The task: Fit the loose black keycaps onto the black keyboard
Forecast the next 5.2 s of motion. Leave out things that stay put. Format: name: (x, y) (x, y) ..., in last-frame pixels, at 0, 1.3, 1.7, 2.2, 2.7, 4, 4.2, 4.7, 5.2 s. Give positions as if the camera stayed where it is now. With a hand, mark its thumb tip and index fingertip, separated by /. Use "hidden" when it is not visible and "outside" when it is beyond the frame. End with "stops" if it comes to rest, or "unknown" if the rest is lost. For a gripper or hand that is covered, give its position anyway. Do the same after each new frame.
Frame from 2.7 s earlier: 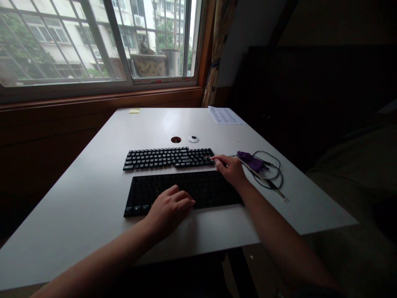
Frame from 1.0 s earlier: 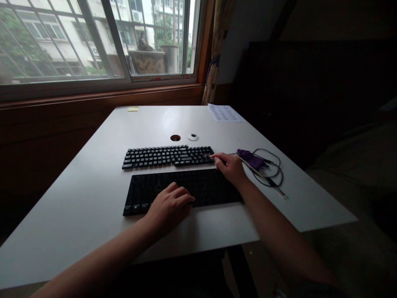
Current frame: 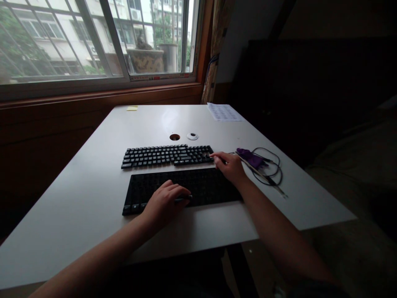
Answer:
left hand: (186, 201)/(189, 196) (191, 202)/(194, 201) (190, 203)/(193, 204) (189, 203)/(194, 190) (188, 204)/(189, 196) (180, 204)/(180, 201) (180, 204)/(180, 202) (182, 205)/(186, 201) (182, 206)/(192, 204)
right hand: (215, 157)/(210, 157) (214, 157)/(209, 157) (215, 158)/(209, 157) (213, 161)/(208, 160) (195, 202)/(192, 200) stops

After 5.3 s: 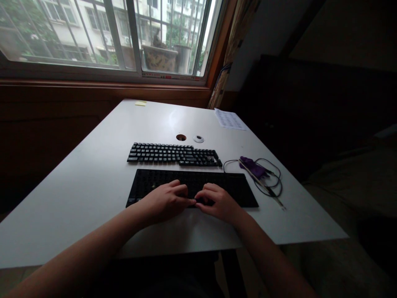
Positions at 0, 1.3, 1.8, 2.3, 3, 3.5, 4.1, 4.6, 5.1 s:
small black keycap: hidden (181, 163) (181, 163) (181, 163) (178, 165) (178, 167) (179, 168) (184, 170) (202, 197)
left hand: (185, 205)/(196, 205) (153, 157)/(151, 162) (98, 148)/(98, 146) (108, 155)/(106, 149) stops
right hand: (197, 203)/(197, 201) (201, 203)/(196, 203) (200, 181)/(195, 181) (185, 168)/(181, 164) (183, 167)/(180, 164) (181, 168)/(179, 165) (181, 169)/(179, 167) (185, 171)/(184, 169) (206, 199)/(203, 198)

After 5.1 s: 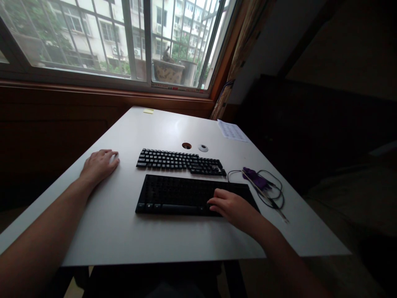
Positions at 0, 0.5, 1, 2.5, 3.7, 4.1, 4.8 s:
small black keycap: (209, 205) (208, 207) (207, 209) (204, 209) stops
right hand: (212, 208)/(209, 207) (212, 211)/(210, 210) (212, 212)/(209, 208) (209, 204)/(206, 188) (216, 213)/(210, 212) (211, 219)/(203, 214) (211, 219)/(202, 213)

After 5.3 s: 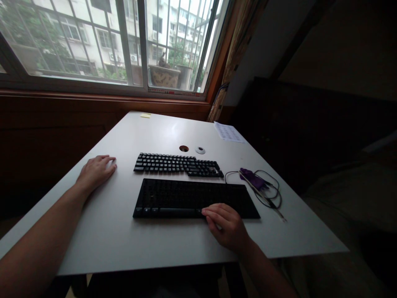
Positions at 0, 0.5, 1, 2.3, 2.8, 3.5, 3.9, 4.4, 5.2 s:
small black keycap: (190, 174) (190, 174) (190, 174) (188, 176) (188, 176) (215, 206) (214, 208) stops
right hand: (210, 218)/(202, 214) (210, 212)/(201, 207) (197, 181)/(192, 174) (187, 176)/(185, 174) (187, 177)/(185, 175) (217, 210)/(214, 203) (218, 212)/(214, 206) (218, 213)/(214, 209) (218, 213)/(214, 209)

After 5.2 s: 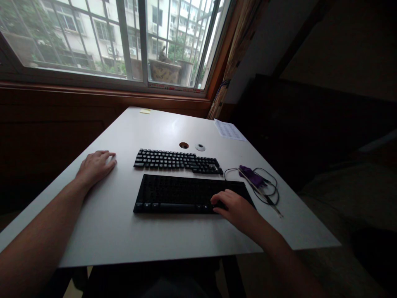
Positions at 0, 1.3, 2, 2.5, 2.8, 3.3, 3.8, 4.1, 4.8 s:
right hand: (217, 209)/(213, 205) (217, 209)/(213, 204) (216, 210)/(212, 205) (216, 209)/(211, 205) (216, 209)/(211, 205) (215, 208)/(213, 209) (215, 209)/(209, 209) (217, 212)/(210, 211) (213, 214)/(206, 210)

